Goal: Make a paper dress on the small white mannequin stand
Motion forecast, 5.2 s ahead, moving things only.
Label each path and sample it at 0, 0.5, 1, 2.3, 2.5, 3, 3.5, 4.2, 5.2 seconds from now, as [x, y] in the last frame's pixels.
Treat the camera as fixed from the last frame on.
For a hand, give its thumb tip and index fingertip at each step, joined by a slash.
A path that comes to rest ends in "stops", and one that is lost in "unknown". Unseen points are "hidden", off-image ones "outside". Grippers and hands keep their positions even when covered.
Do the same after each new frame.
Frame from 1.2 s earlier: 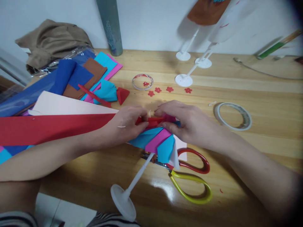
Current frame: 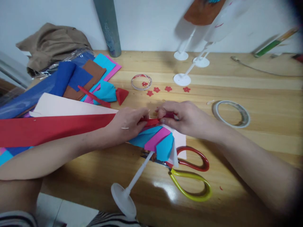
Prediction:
left hand: [144, 121]/[144, 123] [149, 122]/[149, 127] [148, 124]/[149, 125] [142, 124]/[148, 126] [143, 126]/[149, 128] [155, 123]/[150, 126] [144, 131]/[148, 124] [139, 121]/[139, 124] [154, 123]/[151, 123]
right hand: [163, 119]/[165, 123] [161, 117]/[161, 122] [158, 118]/[159, 128] [159, 120]/[163, 126] [158, 119]/[163, 127] [156, 119]/[159, 126] [159, 118]/[164, 126] [158, 119]/[163, 128] [158, 118]/[160, 127]

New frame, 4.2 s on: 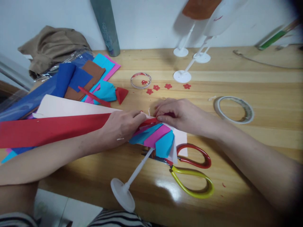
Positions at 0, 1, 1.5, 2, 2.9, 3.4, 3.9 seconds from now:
left hand: [139, 120]/[139, 123] [154, 121]/[151, 121] [152, 121]/[149, 124] [144, 126]/[146, 125] [153, 120]/[149, 126] [155, 121]/[152, 125] [154, 122]/[155, 127]
right hand: [158, 116]/[164, 126] [158, 116]/[161, 125] [159, 116]/[162, 124] [159, 116]/[162, 125] [165, 117]/[163, 120] [166, 115]/[166, 120] [168, 116]/[166, 123]

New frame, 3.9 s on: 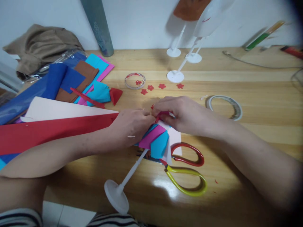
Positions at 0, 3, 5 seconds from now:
white mannequin stand with multicolored paper dress: [152, 135] [155, 145] [145, 138]
left hand: [148, 123]/[149, 128] [148, 113]/[145, 121] unknown
right hand: [162, 116]/[159, 123] [168, 119]/[151, 120] unknown

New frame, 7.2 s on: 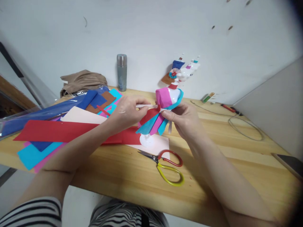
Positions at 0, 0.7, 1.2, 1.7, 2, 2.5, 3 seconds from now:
white mannequin stand with multicolored paper dress: [158, 118] [165, 113] [168, 124] [160, 124] [153, 123] [154, 124] [148, 118]
left hand: [149, 107]/[150, 110] [151, 105]/[148, 114] [157, 114]/[161, 121] [157, 114]/[164, 112] [158, 117]/[159, 114] [159, 112]/[158, 111] [149, 105]/[149, 108]
right hand: [160, 112]/[160, 107] [170, 108]/[165, 104] [178, 118]/[168, 109] [165, 119]/[156, 114] [158, 118]/[155, 98] [159, 111]/[157, 100] [161, 113]/[165, 118]

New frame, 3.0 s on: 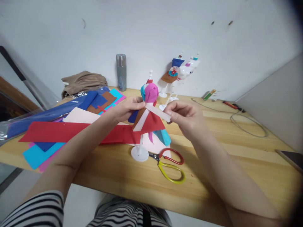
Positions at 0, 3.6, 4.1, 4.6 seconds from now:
white mannequin stand with multicolored paper dress: [148, 117] [139, 153] [137, 150] [133, 150]
scissors with red and yellow handles: [165, 161] hidden [171, 151] [164, 154]
left hand: [148, 104]/[149, 107] [148, 143]/[145, 147] [140, 136]/[143, 142] [140, 138]/[141, 145]

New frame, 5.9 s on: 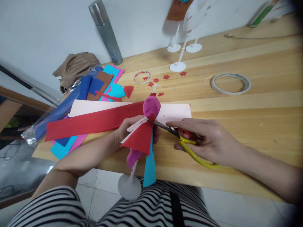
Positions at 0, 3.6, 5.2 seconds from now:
scissors with red and yellow handles: [183, 136] [179, 119] [179, 119]
left hand: [148, 117]/[155, 127] [142, 120]/[149, 124] unknown
right hand: [173, 142]/[166, 127] [176, 138]/[167, 147] [182, 120]/[178, 120]

